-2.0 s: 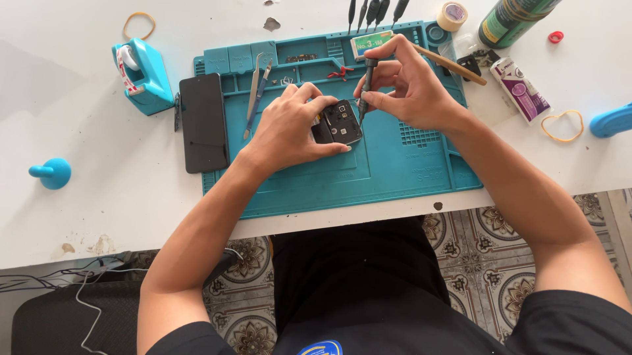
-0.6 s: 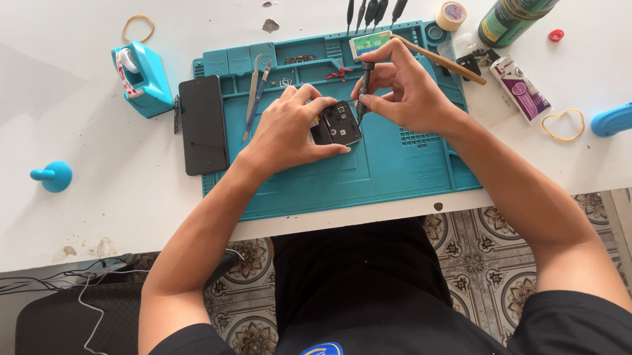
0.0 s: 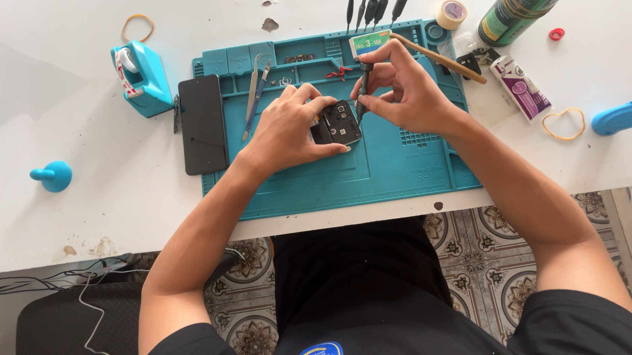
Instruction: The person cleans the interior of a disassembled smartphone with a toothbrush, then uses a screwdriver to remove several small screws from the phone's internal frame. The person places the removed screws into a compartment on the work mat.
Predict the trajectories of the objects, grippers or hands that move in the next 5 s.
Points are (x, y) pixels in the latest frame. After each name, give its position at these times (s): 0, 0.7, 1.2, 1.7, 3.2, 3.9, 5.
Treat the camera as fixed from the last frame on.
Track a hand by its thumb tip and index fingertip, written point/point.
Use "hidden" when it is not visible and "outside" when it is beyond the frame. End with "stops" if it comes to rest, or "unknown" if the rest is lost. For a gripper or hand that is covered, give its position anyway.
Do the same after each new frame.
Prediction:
black precision screwdriver: (363, 90) (357, 109) (359, 108) (355, 110) (372, 88) stops
opened smartphone with exposed battery: (324, 129) (323, 129) (322, 129) (322, 129) (320, 129) (308, 131) (307, 131)
left hand: (344, 154)/(330, 103) (344, 154)/(330, 103) (344, 155)/(330, 102) (345, 155)/(330, 103) (347, 148)/(340, 109) (368, 180)/(364, 131) (368, 173)/(363, 131)
right hand: (365, 100)/(364, 62) (368, 121)/(363, 107) (368, 128)/(368, 106) (357, 129)/(355, 108) (369, 89)/(381, 57) stops

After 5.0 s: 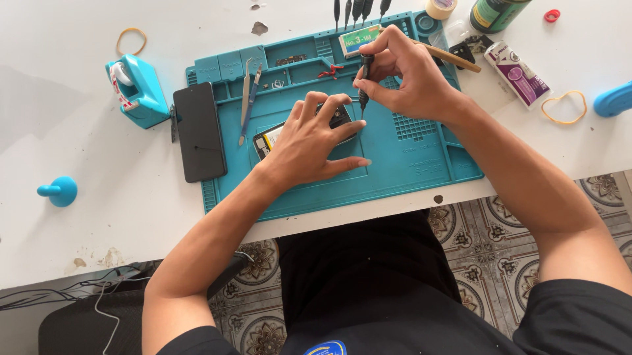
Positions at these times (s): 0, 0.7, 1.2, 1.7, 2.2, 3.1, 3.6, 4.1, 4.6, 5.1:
black precision screwdriver: (364, 84) (364, 86) (370, 72) (363, 76) (369, 85) (360, 93) (358, 83) (355, 85) (338, 110) (330, 121)
left hand: (368, 170)/(360, 127) (365, 171)/(360, 139) (355, 137)/(343, 122) (343, 124)/(336, 118) (320, 102)/(321, 106) (321, 105)/(321, 110) (323, 107)/(322, 111) (310, 91)/(325, 93) (323, 108)/(317, 97) (319, 151)/(320, 105)
right hand: (361, 84)/(370, 56) (360, 85)/(367, 58) (367, 69)/(384, 38) (361, 76)/(383, 49) (370, 92)/(398, 65) (360, 102)/(390, 78) (354, 99)/(383, 63) (351, 101)/(366, 64) (338, 125)/(333, 93) (335, 140)/(324, 110)

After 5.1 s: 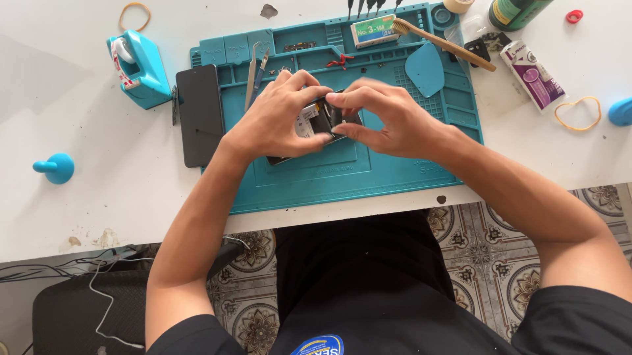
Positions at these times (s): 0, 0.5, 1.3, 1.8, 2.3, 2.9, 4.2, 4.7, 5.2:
black precision screwdriver: (336, 113) (336, 115) (361, 76) (365, 72) (365, 73) (368, 64) (360, 75) (355, 77) (350, 76)
left hand: (323, 143)/(327, 96) (334, 148)/(331, 93) (334, 156)/(332, 93) (336, 154)/(332, 93) (336, 154)/(333, 93) (339, 125)/(333, 104) (337, 116)/(329, 111) (337, 118)/(332, 91) (337, 119)/(331, 98)
right hand: (339, 132)/(330, 101) (348, 139)/(331, 104) (359, 92)/(369, 59) (365, 76)/(378, 43) (365, 78)/(377, 45) (364, 68)/(386, 37) (355, 89)/(372, 61) (352, 87)/(369, 65) (350, 84)/(365, 65)

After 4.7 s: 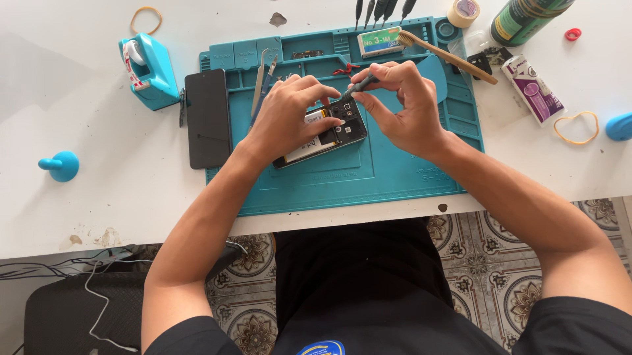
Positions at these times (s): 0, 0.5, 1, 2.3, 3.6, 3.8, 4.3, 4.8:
black precision screwdriver: (359, 86) (355, 85) (349, 88) (332, 90) (399, 31) (400, 30) (401, 33) (377, 67)
left hand: (340, 125)/(336, 98) (340, 126)/(334, 105) (340, 126)/(333, 105) (339, 106)/(333, 89) (344, 125)/(340, 108) (344, 126)/(339, 108) (345, 125)/(340, 108) (350, 128)/(347, 108)
right hand: (357, 95)/(374, 74) (355, 92)/(370, 74) (351, 95)/(364, 76) (358, 111)/(332, 79) (388, 56)/(400, 15) (389, 55)/(399, 16) (391, 53)/(404, 15) (377, 75)/(395, 33)

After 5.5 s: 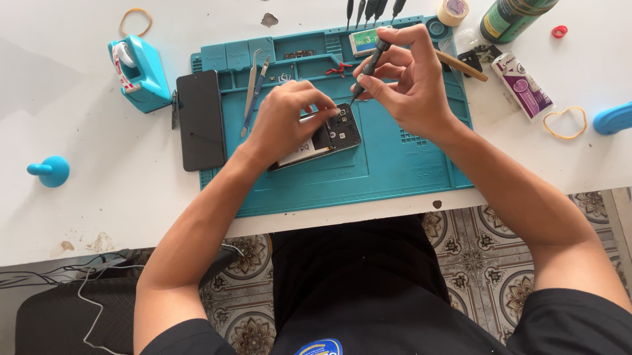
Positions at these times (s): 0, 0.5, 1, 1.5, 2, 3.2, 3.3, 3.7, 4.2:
black precision screwdriver: (367, 70) (364, 77) (363, 79) (362, 79) (348, 95) stops
right hand: (363, 79)/(379, 37) (357, 83)/(370, 44) (357, 86)/(367, 47) (356, 86)/(367, 49) (346, 100)/(357, 66) (351, 100)/(353, 65) stops

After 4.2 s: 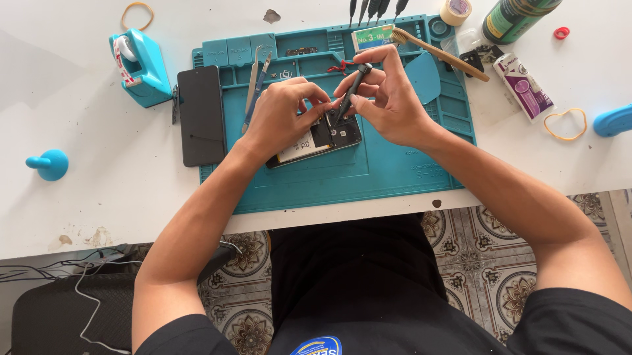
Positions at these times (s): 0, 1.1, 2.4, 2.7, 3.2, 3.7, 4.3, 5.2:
black precision screwdriver: (351, 94) (346, 101) (334, 120) (334, 118) (334, 117) (337, 114) (338, 114) (371, 69)
right hand: (355, 98)/(358, 62) (349, 106)/(349, 74) (343, 130)/(327, 109) (341, 127)/(329, 103) (346, 134)/(329, 107) (352, 125)/(334, 101) (353, 130)/(337, 105) (375, 69)/(397, 51)

